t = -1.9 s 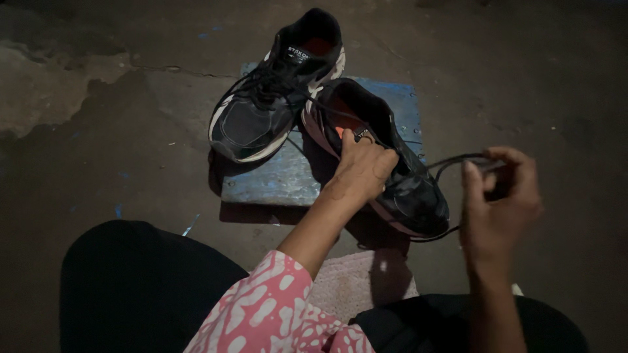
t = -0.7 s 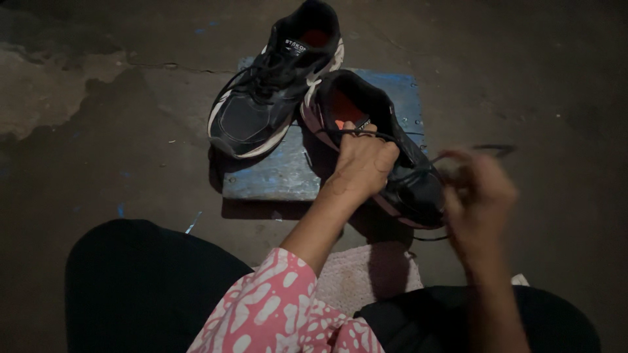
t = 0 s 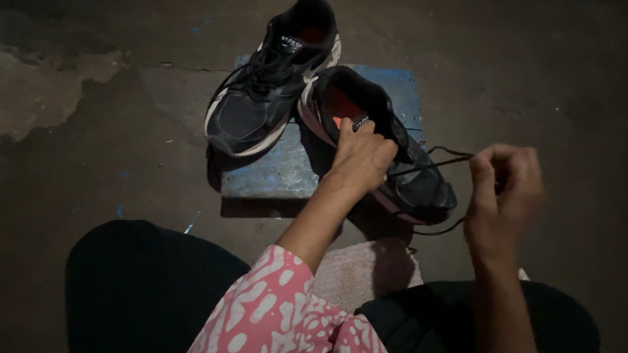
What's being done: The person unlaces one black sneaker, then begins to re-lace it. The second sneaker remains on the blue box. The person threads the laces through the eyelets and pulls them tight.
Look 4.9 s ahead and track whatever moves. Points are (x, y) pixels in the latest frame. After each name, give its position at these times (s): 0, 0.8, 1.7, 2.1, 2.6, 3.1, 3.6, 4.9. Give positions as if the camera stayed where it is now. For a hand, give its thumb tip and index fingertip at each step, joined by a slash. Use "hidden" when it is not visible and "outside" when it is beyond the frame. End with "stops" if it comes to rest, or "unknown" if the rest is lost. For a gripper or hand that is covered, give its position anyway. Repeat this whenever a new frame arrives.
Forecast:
black sneaker with white sole: (378, 147) (373, 144) (381, 145) (381, 147) (390, 142) (388, 125) stops
black sneaker with white sole: (270, 81) (270, 81) (270, 81) (270, 81) (270, 81) (271, 77) (286, 119) (299, 163)
black shoelace: (449, 163) (432, 164) (456, 163) (470, 158) (424, 144) (456, 154) (454, 185) (426, 174)
left hand: (380, 162)/(383, 161) (385, 163)/(386, 160) (393, 157)/(404, 161) (402, 165)/(407, 171) (393, 142)/(390, 145) (304, 105)/(276, 20) (315, 155)/(292, 99) (354, 74)/(331, 88)
right hand: (477, 154)/(477, 167) (397, 184)/(403, 174) (489, 152)/(490, 168) (518, 154)/(513, 164) (423, 150)/(428, 148) (503, 124)/(502, 138) (572, 25)/(574, 41) (339, 185)/(312, 150)

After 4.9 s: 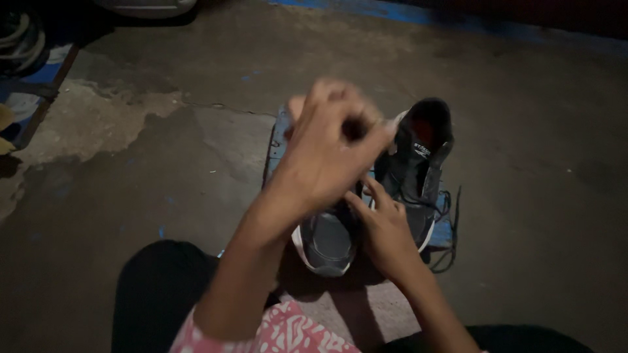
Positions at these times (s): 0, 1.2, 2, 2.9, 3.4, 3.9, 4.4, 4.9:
black sneaker with white sole: (332, 201) (330, 183) (334, 185) (328, 183) (331, 187) (337, 187) (340, 182) (340, 181)
black shoelace: hidden (339, 183) (339, 184) (335, 190) (339, 200) (351, 192) (375, 184) (364, 185)
left hand: (390, 136)/(369, 144) (368, 231)/(368, 235) (331, 184)/(320, 187) (364, 217)/(363, 216) (384, 276)/(382, 268) (344, 216)/(333, 155) (353, 215)/(335, 152) (352, 217)/(335, 153)
right hand: (366, 223)/(343, 190) (359, 212)/(351, 189) (345, 208)/(350, 167) (351, 203)/(343, 178) (354, 195)/(340, 204) (362, 198)/(358, 213) (513, 188)/(496, 197) (402, 201)/(420, 174)

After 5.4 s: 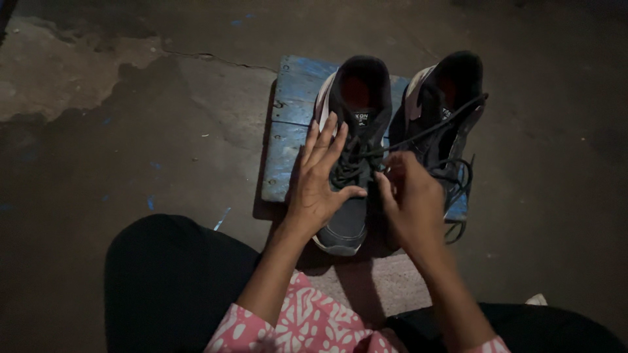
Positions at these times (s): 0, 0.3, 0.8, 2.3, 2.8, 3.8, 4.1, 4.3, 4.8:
black shoelace: (371, 162) (361, 162) (364, 129) (364, 151) (355, 155) (355, 161) (357, 159) (359, 159) (365, 155)
left hand: (363, 196)/(347, 123) (364, 195)/(347, 124) (364, 193)/(347, 123) (362, 167)/(352, 152) (358, 171)/(352, 167) (353, 171)/(353, 169) (353, 188)/(355, 178) (353, 185)/(355, 175) (359, 157)/(359, 147)
right hand: (381, 175)/(390, 161) (401, 142)/(419, 92) (400, 107)/(381, 69) (370, 169)/(384, 139) (366, 179)/(366, 142) (376, 167)/(378, 148) (355, 140)/(386, 141) (372, 138)/(380, 145) (385, 143)/(383, 142)

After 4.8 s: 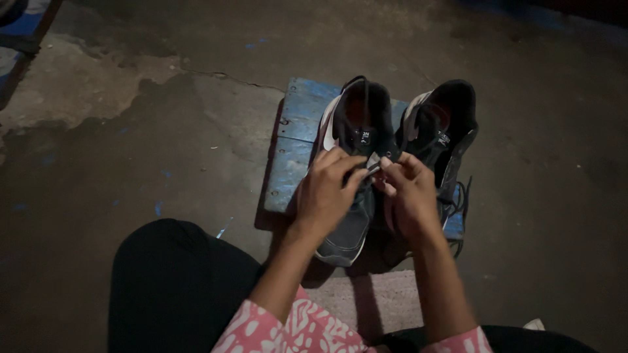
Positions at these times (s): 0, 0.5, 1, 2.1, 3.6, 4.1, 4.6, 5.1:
black shoelace: (367, 171) (348, 176) (364, 175) (346, 167) (302, 184) (295, 174) (358, 100) (356, 167)
left hand: (362, 172)/(362, 162) (323, 156)/(331, 158) (365, 164)/(363, 172) (302, 149)/(314, 146) (272, 143)/(252, 119) (333, 201)/(323, 200) (595, 25)/outside (352, 164)/(331, 167)
right hand: (386, 161)/(385, 160) (380, 163)/(388, 150) (382, 161)/(375, 167) (378, 158)/(374, 170) (376, 162)/(379, 168) (370, 165)/(384, 153) (363, 177)/(376, 160) (364, 171)/(376, 156)

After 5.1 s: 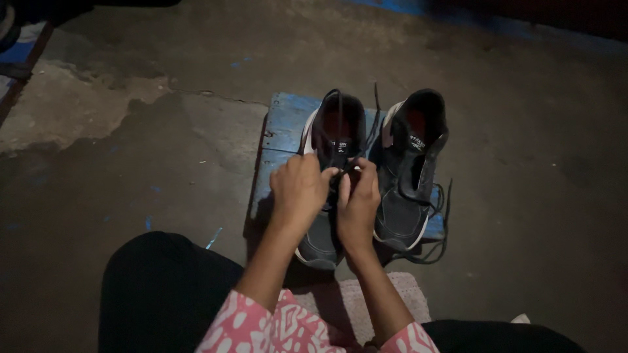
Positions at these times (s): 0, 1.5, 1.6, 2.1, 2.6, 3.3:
black shoelace: (339, 171) (333, 169) (332, 170) (335, 195) (334, 180) (333, 177)
left hand: (335, 168)/(315, 172) (327, 172)/(317, 196) (329, 174)/(320, 188) (341, 200)/(335, 210) (352, 209)/(343, 208) (334, 181)/(325, 184)

